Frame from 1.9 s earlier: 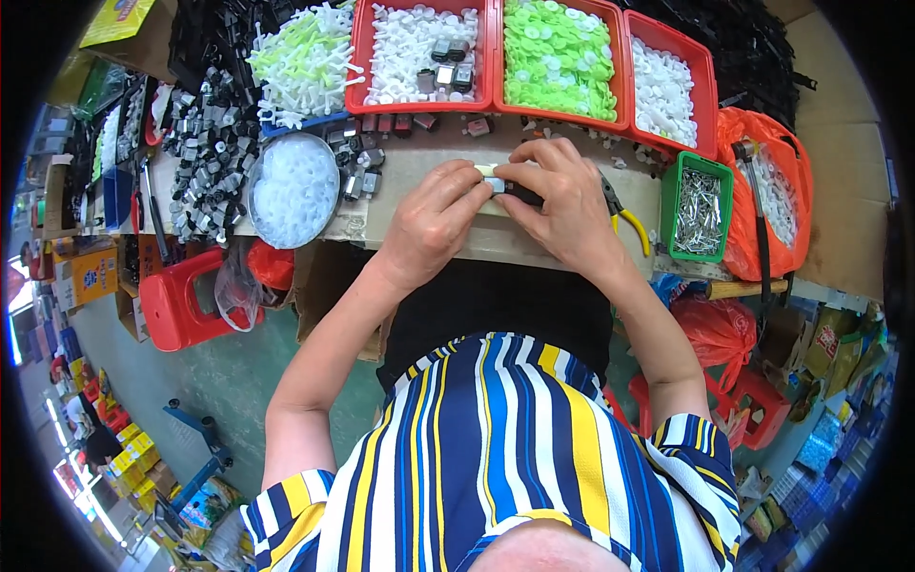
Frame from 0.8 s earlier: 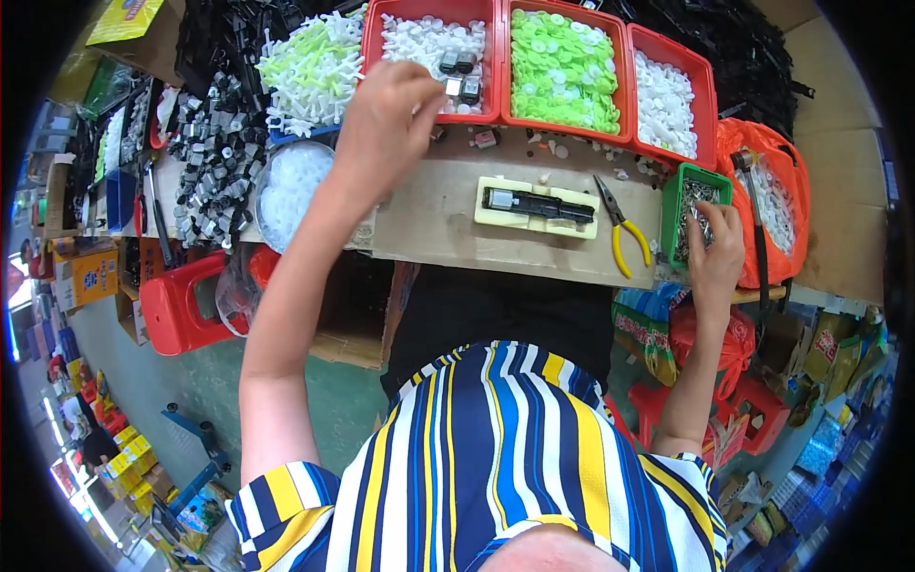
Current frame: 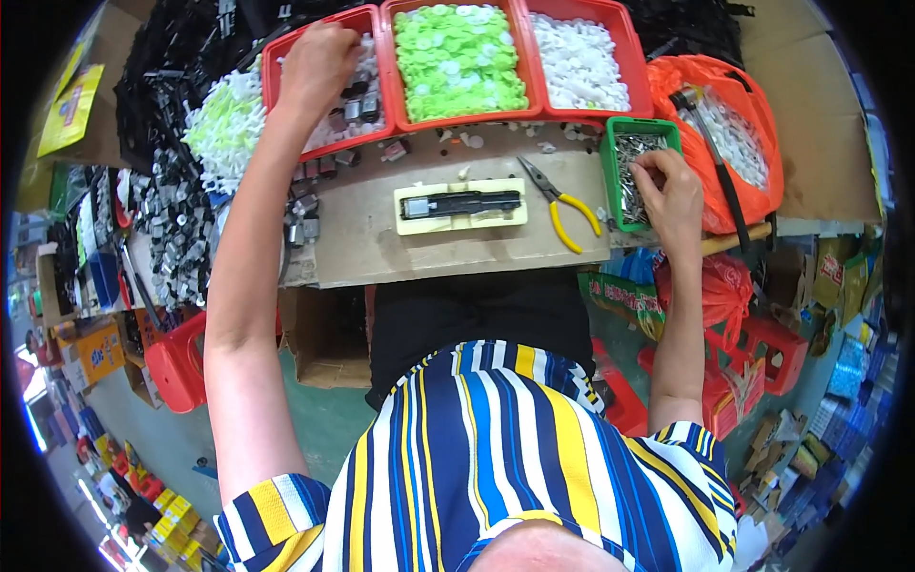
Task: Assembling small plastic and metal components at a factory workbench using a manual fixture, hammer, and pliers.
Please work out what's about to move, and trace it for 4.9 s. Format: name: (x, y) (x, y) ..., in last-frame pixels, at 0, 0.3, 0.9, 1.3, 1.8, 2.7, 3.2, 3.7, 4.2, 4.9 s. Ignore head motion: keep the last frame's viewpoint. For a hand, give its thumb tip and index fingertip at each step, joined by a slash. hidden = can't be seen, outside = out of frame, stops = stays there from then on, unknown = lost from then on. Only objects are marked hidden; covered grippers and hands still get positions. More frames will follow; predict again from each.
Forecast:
white plastic gear: hidden hidden (464, 174) (477, 184) (464, 194) (453, 225) (441, 209) stops
thin metal axle pin: hidden hidden (472, 174) (486, 182) (471, 197) (447, 221) (442, 204) (444, 202) hidden hidden
left hand: (357, 46)/(351, 44) (344, 55)/(337, 50) (441, 170)/(457, 174) (452, 178)/(467, 185) (442, 188)/(457, 196) (455, 233)/(446, 201) (433, 236)/(424, 206) (448, 241)/(446, 212) stops
right hand: (635, 166)/(642, 164) (636, 162)/(640, 160) (475, 166)/(477, 158) (489, 177)/(493, 169) (474, 189)/(480, 181) (468, 224)/(471, 211) (459, 205)/(457, 193) (460, 202)/(462, 191) (459, 202)/(461, 193) (488, 196)/(492, 185)

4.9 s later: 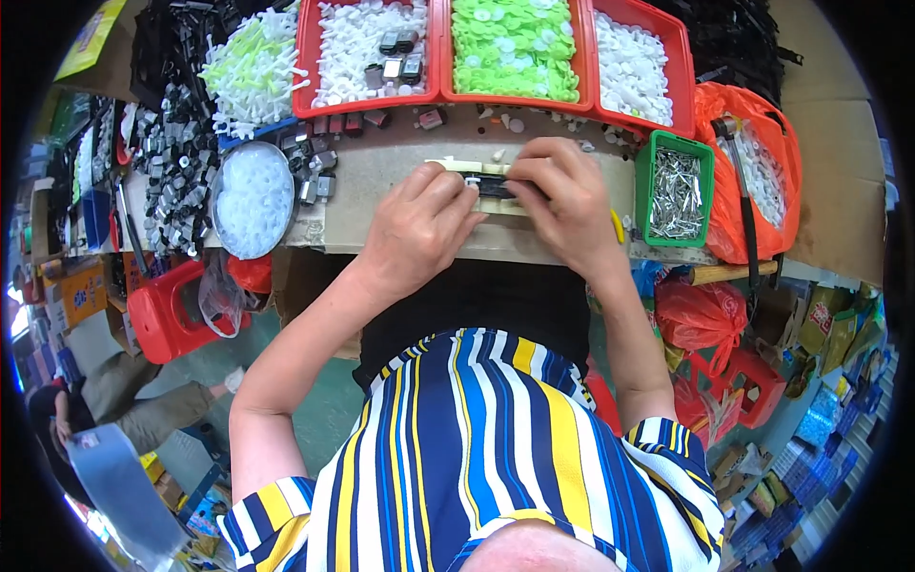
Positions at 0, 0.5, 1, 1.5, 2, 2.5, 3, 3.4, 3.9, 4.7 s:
green plastic gear: hidden hidden hidden (556, 128) (546, 129) (543, 151) (509, 160) (483, 188) (483, 186) hidden
thin metal axle pin: hidden hidden hidden (572, 135) (553, 139) (549, 149) (505, 157) hidden hidden hidden
left hand: (473, 218)/(473, 194) (529, 83)/(529, 75) (555, 80)/(555, 70) (551, 119)/(545, 118) (539, 122)/(535, 126) (533, 147)/(533, 147) (498, 164)/(504, 168) (466, 216)/(471, 193) (466, 216)/(476, 193) (451, 221)/(474, 194)
right hand: (521, 183)/(527, 173) (672, 193)/(675, 187) (680, 189)/(683, 184) (574, 145)/(589, 141) (559, 149)/(572, 145) (558, 153)/(568, 150) (519, 175)/(528, 163) (498, 188)/(504, 182) (497, 187)/(502, 183) (565, 162)/(565, 148)

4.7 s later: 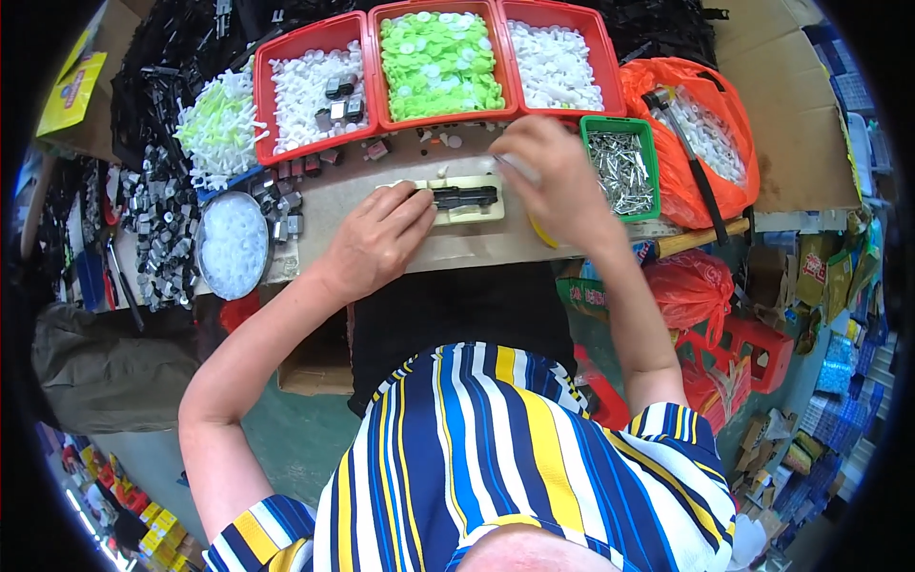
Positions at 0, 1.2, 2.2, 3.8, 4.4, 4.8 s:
long white plastic lever: hidden (475, 177) (465, 206) (461, 195) (477, 184) (483, 178)
left hand: (413, 239)/(430, 211) (415, 242)/(429, 214) (439, 200)/(435, 189) (426, 191)/(425, 178) (420, 195)/(426, 170) (448, 199)/(459, 165)
right hand: (506, 165)/(503, 152) (502, 183)/(505, 169) (487, 205)/(490, 194) (487, 188)/(489, 186) (507, 170)/(503, 174) (507, 161)/(496, 166)

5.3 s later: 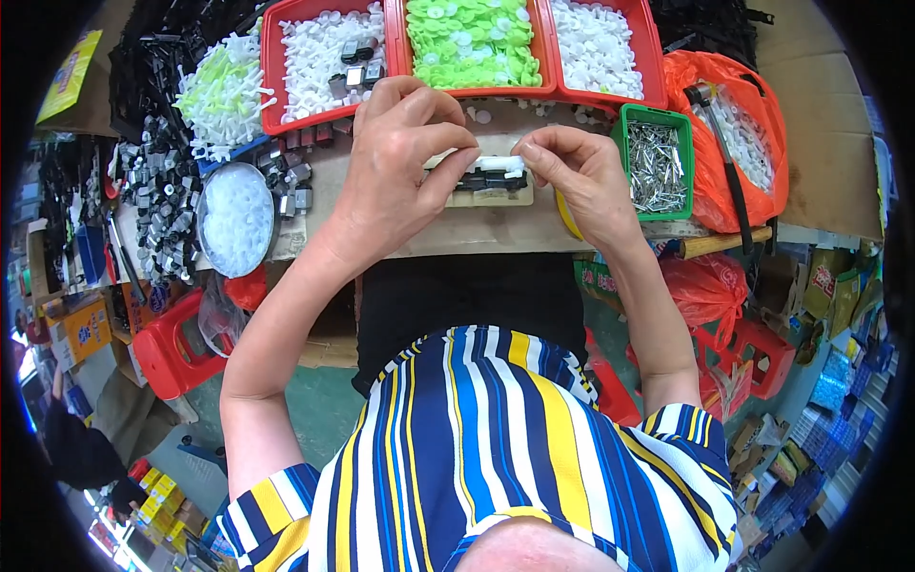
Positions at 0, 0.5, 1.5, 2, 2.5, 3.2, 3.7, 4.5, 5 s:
long white plastic lever: (499, 164) (494, 170) (488, 176) (495, 177) (519, 171) (623, 87) hidden hidden hidden
left hand: (461, 150)/(463, 138) (464, 156)/(462, 148) (431, 169)/(426, 158) (429, 185)/(427, 170) (434, 196)/(433, 173) (436, 197)/(437, 173) (438, 180)/(441, 155) (584, 57)/(590, 47) (593, 45)/(595, 37)
right hand: (521, 148)/(513, 149) (498, 193)/(510, 165) (508, 196)/(516, 171) (510, 198)/(520, 174) (529, 190)/(540, 166) (600, 80)/(618, 72) (680, 130)/(686, 125) (654, 172)/(658, 171) (660, 185)/(665, 176)

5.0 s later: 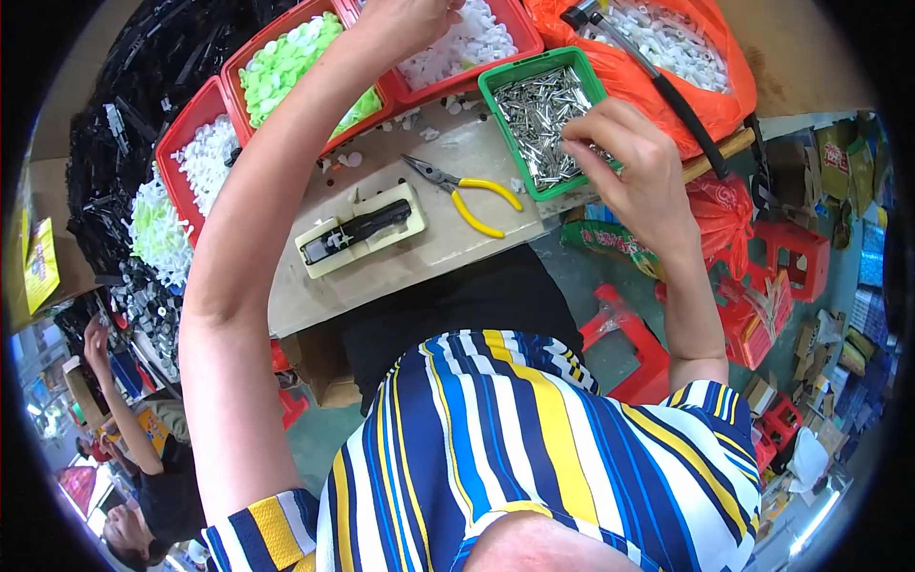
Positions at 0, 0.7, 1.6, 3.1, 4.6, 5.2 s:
white plastic gear: hidden hidden (381, 202) (374, 240) (365, 225) (365, 225)
thin metal axle pin: (562, 143) (563, 114) (380, 215) (375, 242) hidden hidden
left hand: (451, 19)/(448, 11) (427, 8)/outside (374, 212)/(375, 193) (384, 258)/(366, 232) (365, 263)/(360, 238) (367, 261)/(362, 239)
right hand: (571, 145)/(574, 132) (567, 118)/(578, 114) (390, 216)/(386, 214) (383, 248)/(381, 236) (440, 95)/(449, 83) (453, 78)/(455, 60)

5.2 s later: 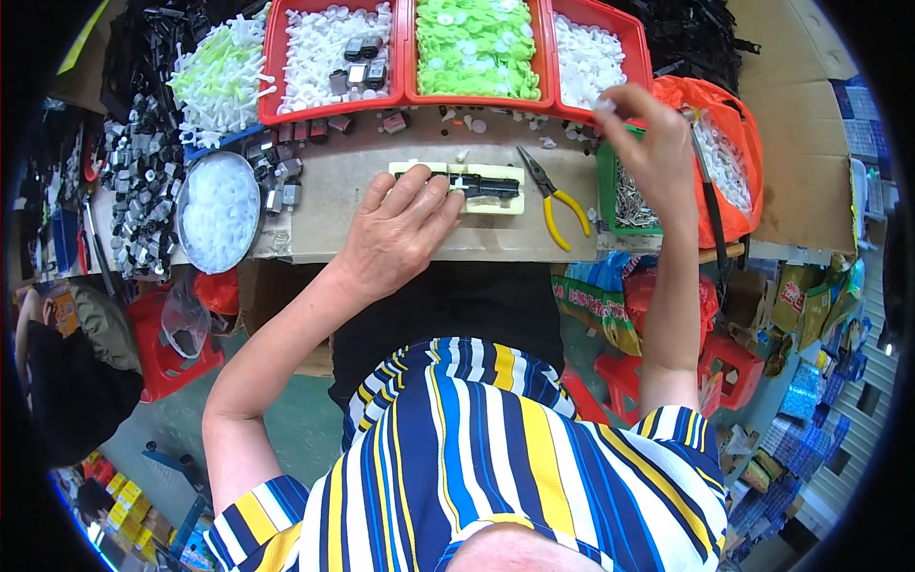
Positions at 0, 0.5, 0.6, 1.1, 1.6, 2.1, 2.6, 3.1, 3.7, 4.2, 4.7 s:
long white plastic lever: (606, 106) (492, 173) (491, 172) (488, 179) (487, 184) (486, 183) (491, 187) (495, 182) (498, 187) (502, 187) (487, 184)
left hand: (438, 219)/(451, 195) (438, 220)/(451, 195) (437, 220)/(452, 195) (444, 222)/(455, 198) (441, 223)/(453, 198) (464, 187)/(472, 165) (464, 191)/(469, 181) (464, 190)/(470, 179) (461, 194)/(469, 180) (458, 191)/(467, 169) (441, 128)/(421, 72)
right hand: (600, 111)/(604, 100) (520, 190)/(523, 179) (522, 189)/(525, 179) (535, 207)/(519, 187) (525, 209)/(506, 189) (525, 209)/(504, 186) (526, 215)/(505, 193) (515, 201)/(520, 185) (528, 174)/(537, 162) outside (507, 120)/(495, 87)

